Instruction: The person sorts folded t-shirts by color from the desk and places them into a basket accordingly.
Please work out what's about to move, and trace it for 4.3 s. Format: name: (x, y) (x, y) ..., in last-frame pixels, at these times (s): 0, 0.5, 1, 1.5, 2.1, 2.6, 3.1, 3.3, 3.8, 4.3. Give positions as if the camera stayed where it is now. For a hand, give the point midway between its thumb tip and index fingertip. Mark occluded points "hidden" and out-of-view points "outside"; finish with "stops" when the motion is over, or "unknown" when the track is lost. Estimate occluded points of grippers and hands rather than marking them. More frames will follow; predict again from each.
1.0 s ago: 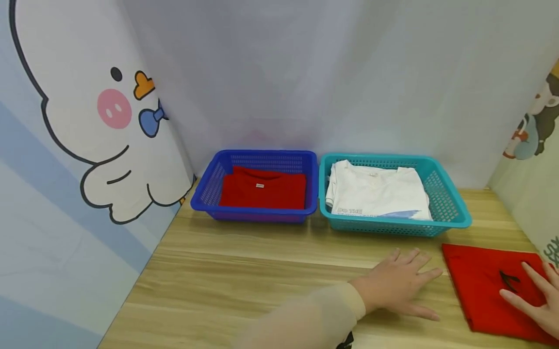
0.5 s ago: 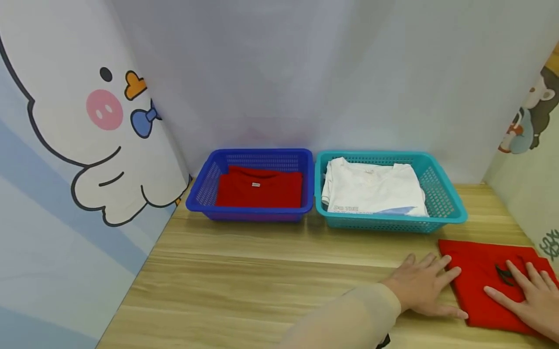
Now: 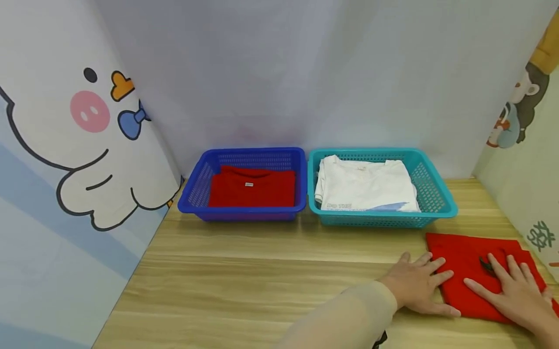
folded red t-shirt with black tag: (491, 275) (459, 274) (400, 269) (345, 264) (312, 267) stops
left hand: (443, 286) (414, 283) (358, 279) (308, 275) unknown
right hand: (465, 261) (433, 259) (377, 257) (328, 251) (295, 256) (302, 264) (330, 247) (328, 250) (322, 256) (319, 259)

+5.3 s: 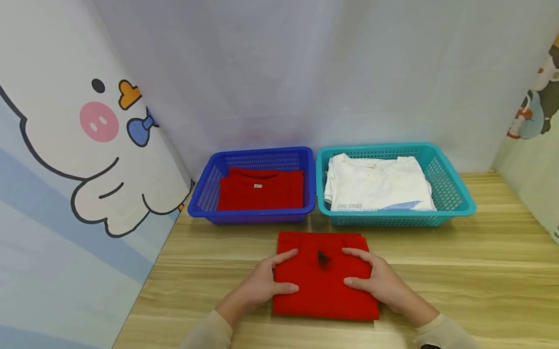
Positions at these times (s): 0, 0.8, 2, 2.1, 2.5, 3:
folded red t-shirt with black tag: (325, 274) (313, 242) (268, 180) (266, 179) (261, 179) (262, 182)
left hand: (294, 261) (278, 233) (244, 174) stops
right hand: (335, 259) (329, 228) (283, 170) (282, 170) (278, 169) (276, 174)

